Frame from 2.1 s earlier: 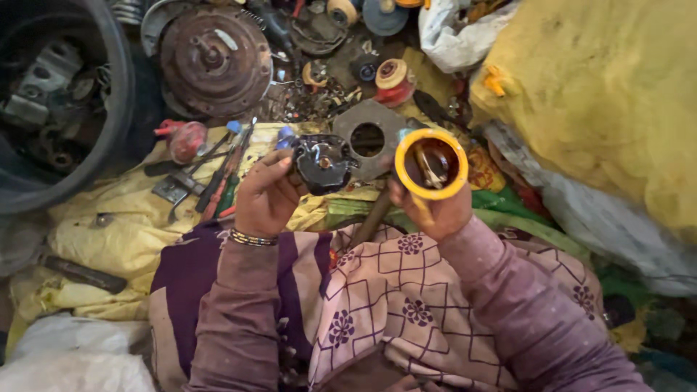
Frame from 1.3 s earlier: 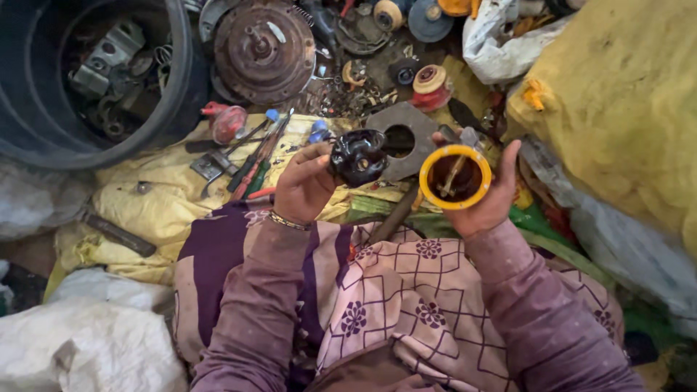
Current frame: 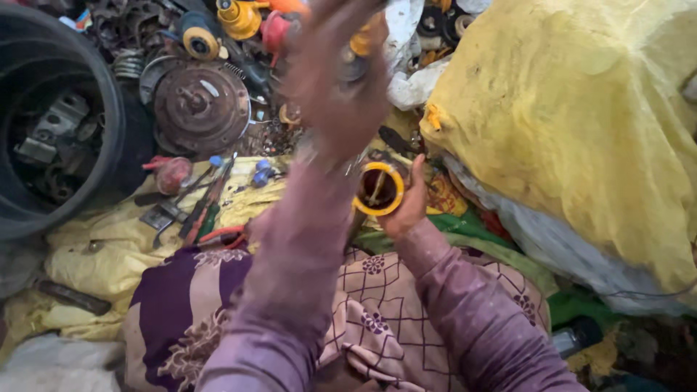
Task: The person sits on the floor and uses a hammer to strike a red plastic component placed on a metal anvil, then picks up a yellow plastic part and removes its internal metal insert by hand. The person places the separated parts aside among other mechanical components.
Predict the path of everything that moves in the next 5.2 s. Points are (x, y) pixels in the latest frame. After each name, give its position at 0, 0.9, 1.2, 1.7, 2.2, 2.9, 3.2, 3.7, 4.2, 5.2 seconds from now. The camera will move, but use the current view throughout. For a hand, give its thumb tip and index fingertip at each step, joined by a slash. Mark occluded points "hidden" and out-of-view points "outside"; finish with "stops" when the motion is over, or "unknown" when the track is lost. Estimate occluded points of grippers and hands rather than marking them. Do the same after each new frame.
yellow plastic part with metal insert: (377, 188) (347, 211) (348, 221) (357, 193) (384, 166) (397, 175) (393, 183) (413, 166) (429, 170) (448, 162)
left hand: (364, 52)/(349, 25) (411, 71)/(417, 57) unknown
right hand: (425, 157)/(377, 160) (386, 175)/(354, 179) (377, 180)/(345, 181) (394, 155)/(361, 161) (419, 125)/(384, 127) (441, 138)/(389, 137) (436, 144)/(385, 144) (462, 140)/(414, 133) (473, 145)/(429, 139) (469, 126)/(431, 132)

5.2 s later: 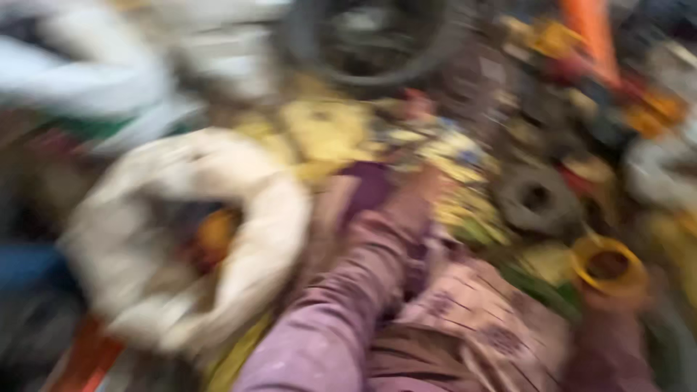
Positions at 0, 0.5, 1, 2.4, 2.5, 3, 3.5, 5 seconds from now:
yellow plastic part with metal insert: (608, 267) (598, 263) (587, 259) (558, 271) (560, 272) (559, 276) (546, 240) (486, 139)
red-handled pliers: hidden hidden (432, 218) (503, 265) (502, 265) (492, 271) (483, 255) (447, 175)
hexagonal metal anvil: (536, 199) (536, 199) (536, 199) (536, 199) (536, 199) (536, 199) (536, 199) (540, 165)
left hand: (455, 192)/(451, 185) (468, 212)/(467, 206) (440, 232)/(439, 213) (493, 259)/(508, 267) (490, 262)/(502, 276) (488, 265)/(490, 294) (482, 282)/(479, 265) (451, 191)/(443, 176)
right hand: (663, 253)/(613, 232) (532, 145)/(501, 143) (642, 246)/(603, 223) (638, 275)/(579, 256) (641, 277)/(581, 258) (650, 280)/(580, 264) (655, 275)/(599, 246) (498, 165)/(529, 168)

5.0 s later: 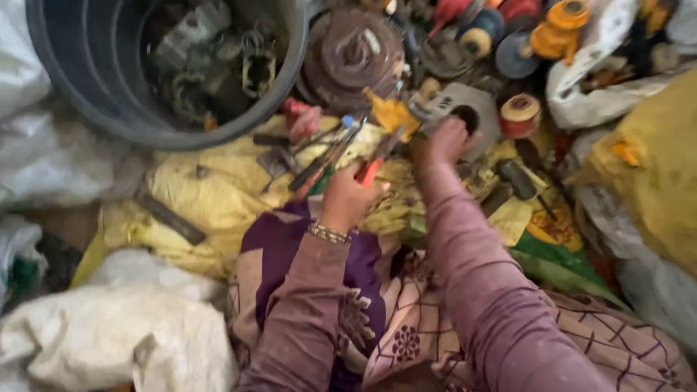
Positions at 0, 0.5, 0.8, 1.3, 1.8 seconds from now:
yellow plastic part with metal insert: (399, 113) (393, 98) (397, 104) (406, 97) (402, 126)
red-handled pliers: (375, 166) (374, 149) (377, 154) (373, 159) (384, 164)
wooden-handled hammer: (498, 198) (498, 198) (490, 211) (555, 217) (532, 230)
left hand: (385, 186)/(371, 169) (387, 168)/(372, 153) (385, 173)/(372, 160) (384, 172)/(374, 148) (387, 167)/(376, 176)
right hand: (421, 125)/(452, 116) (478, 220)/(474, 217) (431, 212)/(437, 217) (548, 197)/(522, 206) (503, 193)/(488, 201)

